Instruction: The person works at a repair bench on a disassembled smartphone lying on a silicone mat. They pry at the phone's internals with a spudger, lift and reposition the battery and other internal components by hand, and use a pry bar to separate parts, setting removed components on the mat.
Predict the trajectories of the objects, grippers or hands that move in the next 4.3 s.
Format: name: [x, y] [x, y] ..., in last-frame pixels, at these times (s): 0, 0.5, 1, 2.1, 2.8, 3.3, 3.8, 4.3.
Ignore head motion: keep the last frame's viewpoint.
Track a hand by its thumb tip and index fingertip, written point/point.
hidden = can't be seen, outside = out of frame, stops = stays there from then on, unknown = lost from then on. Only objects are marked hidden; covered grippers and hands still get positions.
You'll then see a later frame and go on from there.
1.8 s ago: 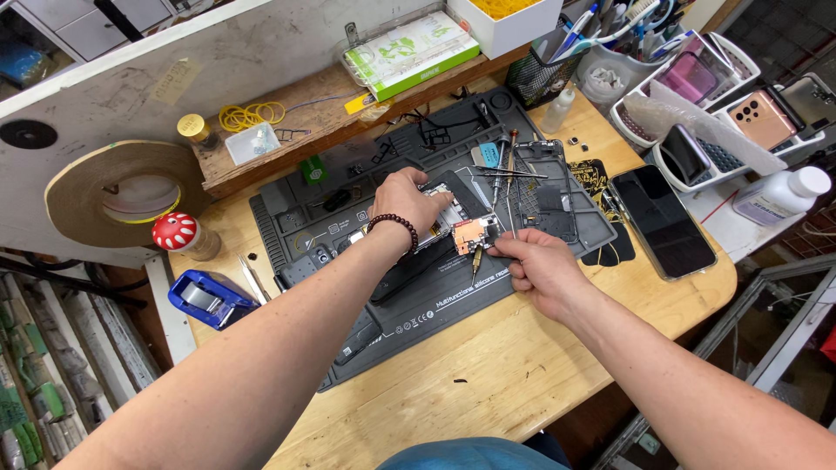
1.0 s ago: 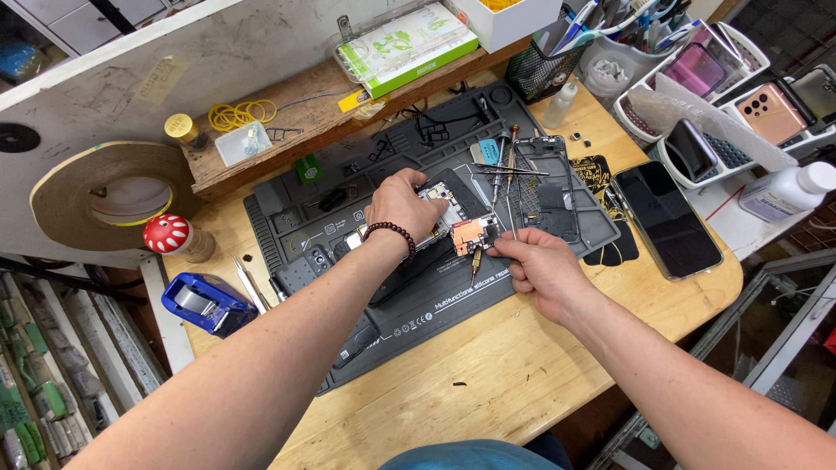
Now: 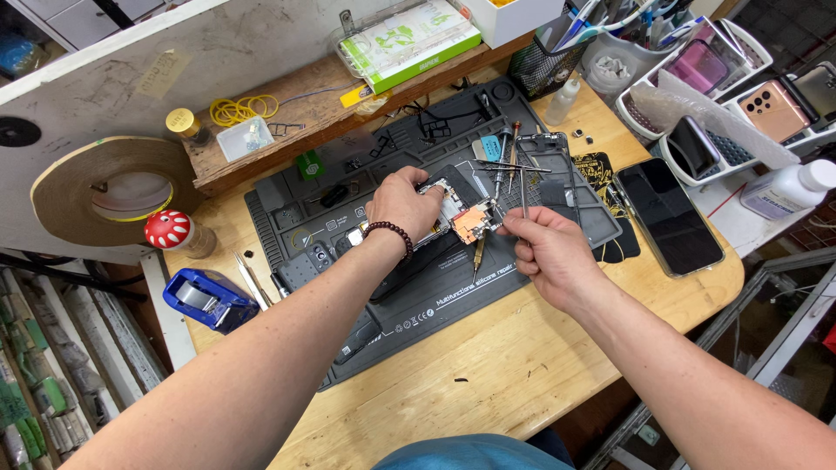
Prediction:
small circuit board with copper shield: [475, 221] [469, 214] [462, 203] [455, 203] [473, 225] stops
flat metal pry tool: [524, 204] [511, 180] [487, 155] [460, 156] [517, 147] [502, 132] [489, 158] [491, 157]
left hand: [441, 190]/[424, 176] [435, 194]/[423, 178] [433, 196]/[425, 176] [415, 191]/[428, 172] [446, 197]/[427, 177] [447, 194]/[426, 182] [447, 198]/[427, 182] [446, 202]/[427, 182]
right hand: [512, 219]/[512, 220] [499, 202]/[500, 200] [485, 182]/[483, 178] [468, 178]/[465, 174] [512, 167]/[514, 179] [482, 145]/[483, 154] [475, 163]/[481, 163] [478, 162]/[482, 161]

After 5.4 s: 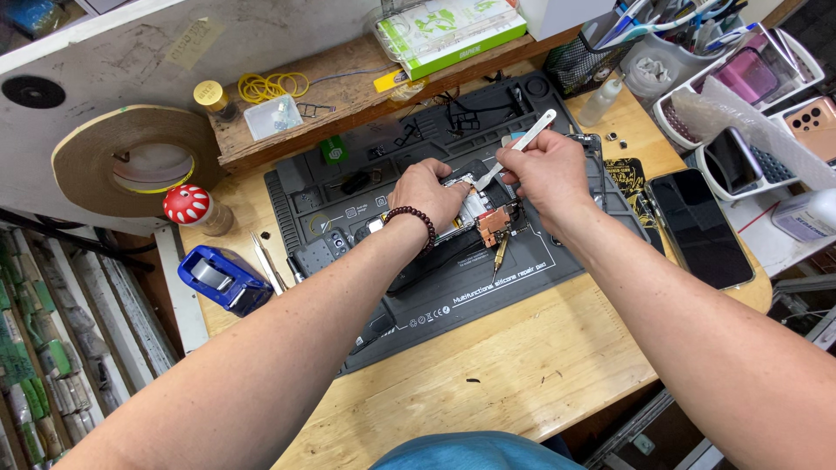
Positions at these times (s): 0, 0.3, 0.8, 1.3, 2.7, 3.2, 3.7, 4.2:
flat metal pry tool: [516, 149] [516, 150] [524, 152] [538, 157] [545, 230] [537, 236] stops
left hand: [468, 186]/[448, 174] [466, 185]/[448, 173] [429, 181]/[443, 168] [464, 190]/[445, 174] [438, 257]/[407, 196] [433, 261]/[405, 203] stops
right hand: [499, 155]/[505, 152] [498, 155]/[504, 152] [508, 156]/[513, 156] [523, 160]/[529, 159] [535, 225]/[532, 228] [526, 235]/[524, 236] stops

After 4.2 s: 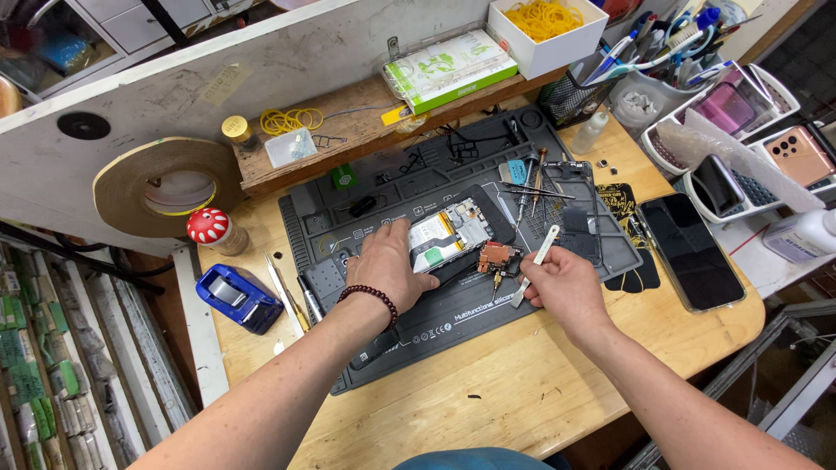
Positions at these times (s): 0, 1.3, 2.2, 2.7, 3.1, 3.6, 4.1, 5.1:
flat metal pry tool: [536, 265] [534, 282] [534, 280] [536, 279] [537, 278] [536, 277] [537, 278] [516, 305]
left hand: [436, 288]/[407, 229] [438, 281]/[409, 223] [301, 280]/[298, 280] [309, 308]/[299, 317] [310, 315]/[300, 330] [329, 326]/[317, 341] [346, 325]/[334, 340] [336, 175]/[361, 185]
right hand: [524, 265]/[523, 264] [524, 283]/[541, 284] [522, 281]/[539, 282] [526, 278]/[543, 279] [527, 277]/[544, 277] [526, 277]/[544, 278] [526, 277]/[544, 278] [400, 76]/[317, 158]

